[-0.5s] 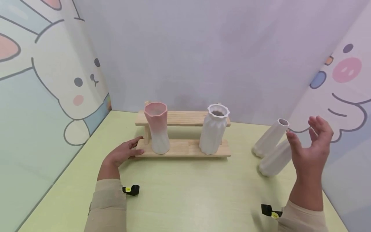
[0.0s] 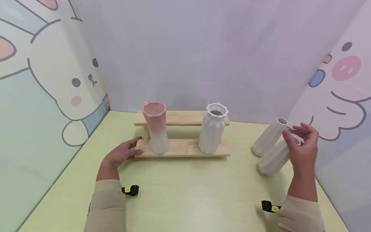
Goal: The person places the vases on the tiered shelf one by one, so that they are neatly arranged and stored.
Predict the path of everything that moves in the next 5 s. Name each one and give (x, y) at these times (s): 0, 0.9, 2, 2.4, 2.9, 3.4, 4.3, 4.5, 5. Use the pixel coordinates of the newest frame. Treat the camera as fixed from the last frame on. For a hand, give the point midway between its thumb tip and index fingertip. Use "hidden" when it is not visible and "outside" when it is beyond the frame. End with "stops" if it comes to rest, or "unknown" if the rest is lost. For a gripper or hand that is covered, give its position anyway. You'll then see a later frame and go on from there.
slim white faceted vase: (278, 157) (279, 157) (270, 155) (265, 155) (258, 154) (250, 154) (236, 158) (233, 159) (222, 160)
right hand: (298, 129) (284, 143) (275, 139) (268, 138) (260, 139) (250, 140) (235, 144) (231, 146) (220, 147)

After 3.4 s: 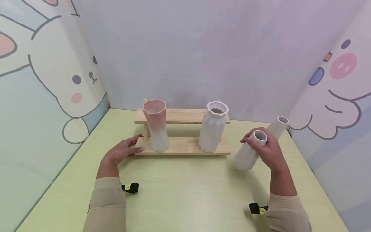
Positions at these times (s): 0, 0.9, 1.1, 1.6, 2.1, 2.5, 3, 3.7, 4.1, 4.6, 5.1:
slim white faceted vase: (250, 152) (236, 155) (233, 156) (222, 157) (210, 156) (202, 154) (196, 150) (189, 139) (186, 131) (184, 127) (183, 118)
right hand: (251, 139) (235, 142) (232, 144) (220, 145) (206, 144) (197, 143) (190, 138) (183, 125) (180, 115) (179, 108) (178, 98)

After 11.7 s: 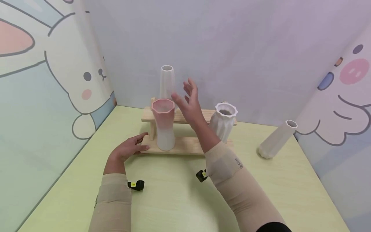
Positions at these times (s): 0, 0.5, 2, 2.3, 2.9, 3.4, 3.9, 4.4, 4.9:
right hand: (181, 84) (184, 98) (198, 132) (204, 137) (224, 135) (238, 131) (251, 125) (279, 118) (301, 120)

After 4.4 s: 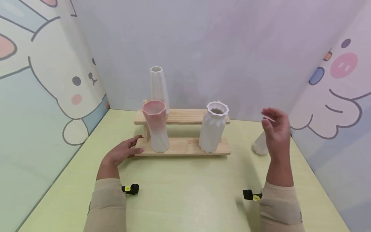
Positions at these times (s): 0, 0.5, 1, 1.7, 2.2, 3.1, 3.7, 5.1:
slim white faceted vase: (260, 145) (260, 145) (269, 137) (270, 136) (270, 137) (274, 132) (271, 127) (260, 127)
right hand: (270, 115) (293, 116) (282, 123) (276, 126) (278, 126) (279, 122) (276, 117) (263, 117)

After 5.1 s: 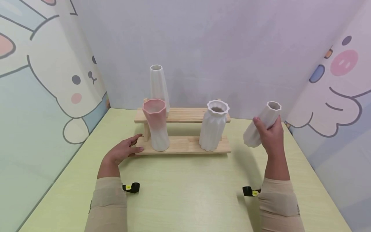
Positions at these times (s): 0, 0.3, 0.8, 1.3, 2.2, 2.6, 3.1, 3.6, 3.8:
slim white faceted vase: (261, 125) (261, 125) (261, 124) (257, 123) (254, 119) (254, 115) (253, 110) (251, 105) (250, 104)
right hand: (264, 116) (264, 115) (264, 114) (260, 114) (256, 109) (255, 105) (255, 99) (253, 94) (252, 92)

